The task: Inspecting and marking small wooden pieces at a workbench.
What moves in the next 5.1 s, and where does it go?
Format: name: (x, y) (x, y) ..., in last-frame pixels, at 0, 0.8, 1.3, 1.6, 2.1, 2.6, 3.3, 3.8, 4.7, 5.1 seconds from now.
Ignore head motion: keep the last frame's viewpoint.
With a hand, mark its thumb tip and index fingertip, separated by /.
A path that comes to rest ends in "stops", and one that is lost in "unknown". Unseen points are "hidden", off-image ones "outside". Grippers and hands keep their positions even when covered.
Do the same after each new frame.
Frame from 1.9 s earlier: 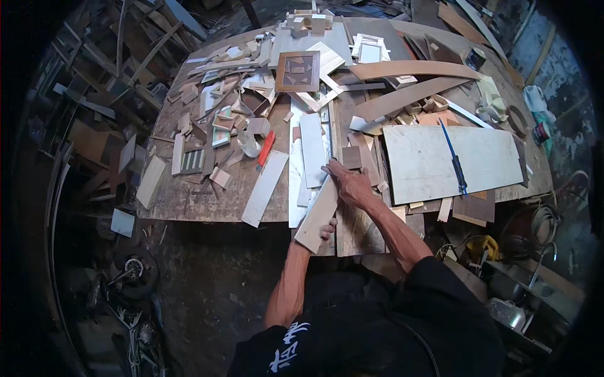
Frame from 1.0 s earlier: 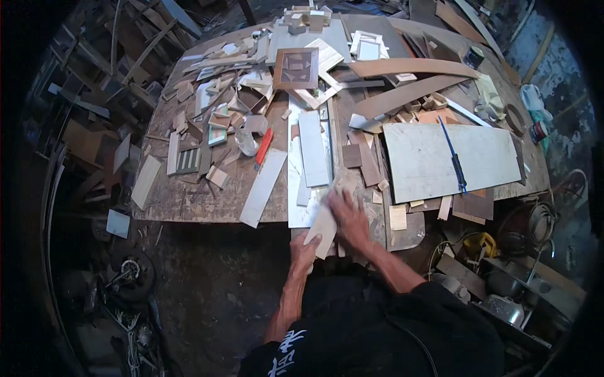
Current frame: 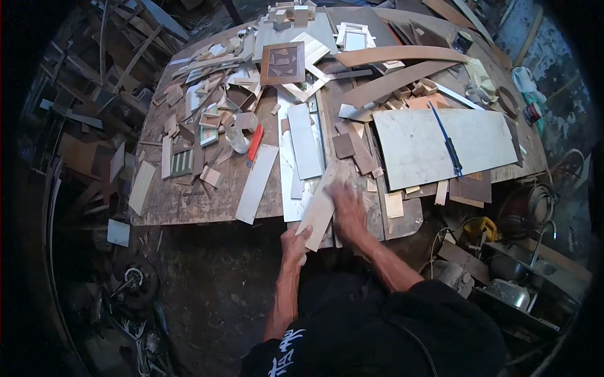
pale rectangular wooden strip: (323, 205) (305, 176) (330, 174) (328, 193) (315, 194) (315, 184) (316, 193) (321, 196) (331, 200) (322, 201)
small brown sanding block: (333, 189) hidden hidden (365, 187) (341, 179) (298, 185) (321, 173) hidden hidden (335, 173)
left hand: (309, 228)/(311, 223) (291, 174)/(284, 165) (331, 199)/(321, 192) (319, 212)/(314, 204) (306, 220)/(301, 208) (297, 209)/(295, 203) (303, 219)/(294, 211) (309, 226)/(305, 218) (315, 230)/(316, 218) (302, 228)/(301, 225)
right hand: (340, 210)/(329, 187) (336, 185)/(334, 180) (337, 185)/(332, 185) (370, 188)/(368, 175) (345, 189)/(342, 172) (307, 207)/(296, 186) (329, 188)/(319, 170) (348, 173)/(344, 156) (362, 178)/(355, 161) (340, 197)/(333, 170)

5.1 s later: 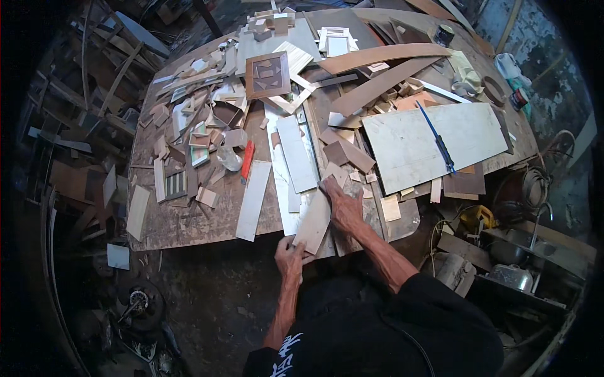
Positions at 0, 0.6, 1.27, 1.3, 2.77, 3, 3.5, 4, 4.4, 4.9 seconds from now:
pale rectangular wooden strip: (318, 213) (326, 216) (323, 218) (322, 218) (324, 212) (314, 211) (318, 211) (318, 213) (321, 207) (330, 208)
small brown sanding block: (328, 184) (330, 173) (333, 187) (332, 191) (353, 166) (351, 169) (357, 153) (323, 174) (319, 199) (343, 154)
left hand: (302, 242)/(300, 238) (330, 227)/(316, 206) (325, 226)/(314, 208) (323, 225)/(311, 207) (319, 229)/(309, 204) (321, 227)/(300, 199) (312, 218)/(318, 211) (311, 212)/(321, 207) (313, 214)/(323, 210) (321, 216)/(325, 209)
right hand: (335, 206)/(326, 181) (339, 191)/(331, 172) (342, 200)/(337, 180) (339, 206)/(334, 186) (351, 159)/(353, 160) (358, 159)/(363, 159) (364, 156)/(364, 148) (342, 192)/(317, 174) (338, 214)/(315, 201) (355, 173)/(342, 159)

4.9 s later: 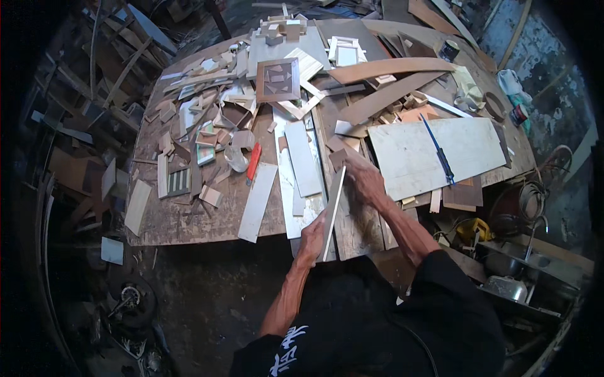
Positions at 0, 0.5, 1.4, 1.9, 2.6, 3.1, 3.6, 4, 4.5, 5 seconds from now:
pale rectangular wooden strip: (332, 213) (338, 217) (328, 221) (327, 220) (331, 217) (328, 200) (330, 210) (330, 213) stops
small brown sanding block: (347, 161) (353, 173) (331, 174) (343, 167) (346, 180) (367, 152) (356, 194) (331, 206) (340, 177) (339, 184)
left hand: (324, 220)/(327, 214) (328, 222)/(326, 209) (324, 249)/(329, 229) (324, 245)/(329, 231) (322, 227)/(319, 215) (320, 218)/(310, 204) (323, 226)/(328, 218) (333, 246)/(332, 226) (331, 250)/(329, 222) (326, 251)/(328, 229)
right hand: (358, 180)/(346, 165) (367, 183)/(348, 172) (337, 187)/(325, 170) (350, 176)/(344, 154) (357, 201)/(343, 178) (365, 162)/(374, 141) (363, 210)/(358, 186) (341, 226)/(329, 202) (349, 197)/(339, 172) (345, 207)/(339, 179)

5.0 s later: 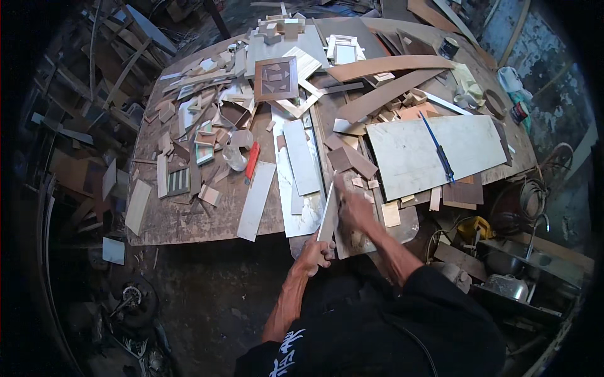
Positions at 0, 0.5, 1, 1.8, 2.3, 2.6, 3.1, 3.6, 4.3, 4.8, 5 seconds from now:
pale rectangular wooden strip: (329, 215) (331, 212) (324, 219) (325, 221) (324, 222) (326, 222) (325, 221) (327, 221) (313, 194) (321, 207) (324, 206)
small brown sanding block: (339, 182) (338, 174) (340, 175) (329, 172) (340, 182) (342, 182) (341, 184) (337, 184) (346, 183) (369, 158) (359, 181)
left hand: (326, 250)/(328, 227) (334, 247)/(330, 224) (322, 251)/(330, 235) (321, 251)/(332, 240) (320, 254)/(330, 241) (321, 253)/(330, 240) (321, 252)/(332, 241) (324, 249)/(334, 241) (324, 244)/(311, 236) (297, 243)/(289, 210) (314, 243)/(304, 212)
right hand: (346, 206)/(340, 177) (350, 193)/(338, 170) (338, 181)/(337, 162) (326, 181)/(324, 172) (338, 189)/(340, 188) (338, 193)/(341, 188) (340, 196)/(340, 189) (338, 197)/(338, 186) (349, 192)/(344, 179) (376, 166)/(369, 154) (362, 197)/(356, 179)

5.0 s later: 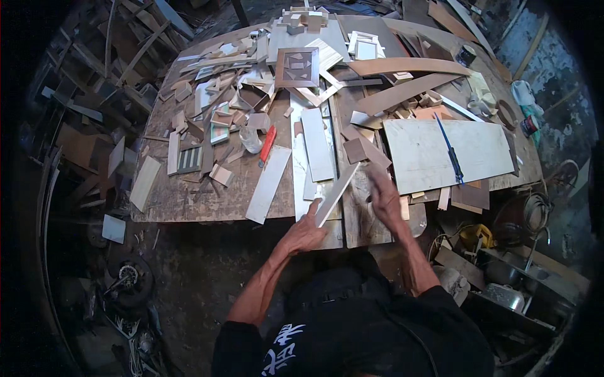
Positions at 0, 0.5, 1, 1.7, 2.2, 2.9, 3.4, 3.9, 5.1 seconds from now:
pale rectangular wooden strip: (336, 195) (338, 204) (337, 201) (336, 203) (333, 203) (331, 207) (335, 212) (327, 212) (326, 214)
small brown sanding block: (372, 172) (353, 171) (345, 185) (343, 190) (354, 166) (347, 159) (366, 148) (340, 209) (332, 186)
left hand: (323, 231)/(315, 199) (338, 237)/(330, 211) (333, 235)/(326, 207) (333, 236)/(325, 209) (329, 232)/(330, 205) (327, 230)/(331, 212) (326, 228)/(337, 218) (317, 230)/(310, 210) (317, 231)/(312, 214)
right hand: (374, 188)/(369, 170) (361, 194)/(348, 169) (351, 206)/(342, 182) (352, 201)/(342, 181) (361, 190)/(349, 163) (348, 183)/(340, 161) (361, 163)/(361, 140) (343, 224)/(337, 204) (337, 204)/(328, 184)

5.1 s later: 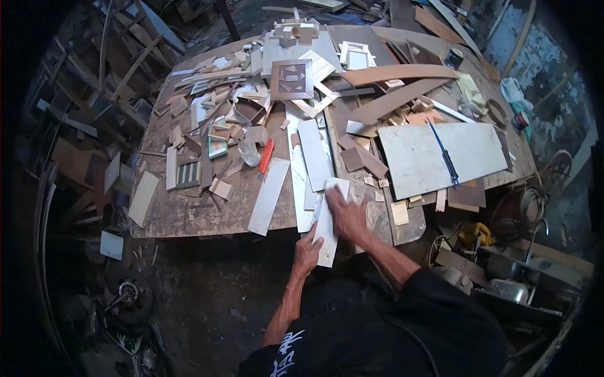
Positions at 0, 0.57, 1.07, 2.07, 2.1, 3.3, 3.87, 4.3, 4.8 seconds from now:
pale rectangular wooden strip: (328, 222) (337, 220) (340, 221) (334, 203) (338, 202) (317, 187) (318, 181) (322, 199) (325, 216)
small brown sanding block: (333, 194) (340, 196) (350, 182) (344, 200) (351, 187) (345, 194) (341, 203) (354, 197) (368, 191)
left hand: (321, 239)/(315, 222) (327, 238)/(323, 220) (328, 237)/(324, 220) (323, 218)/(322, 207) (324, 216)/(323, 205) (310, 201)/(313, 195) (313, 198)/(314, 208) (321, 218)/(305, 189) (329, 220)/(326, 220)
right hand: (339, 211)/(329, 192) (345, 208)/(335, 187) (353, 204)/(343, 183) (355, 217)/(346, 191) (356, 212)/(349, 186) (352, 209)/(351, 186) (346, 204)/(336, 199) (354, 205)/(354, 210) (371, 202)/(370, 180)

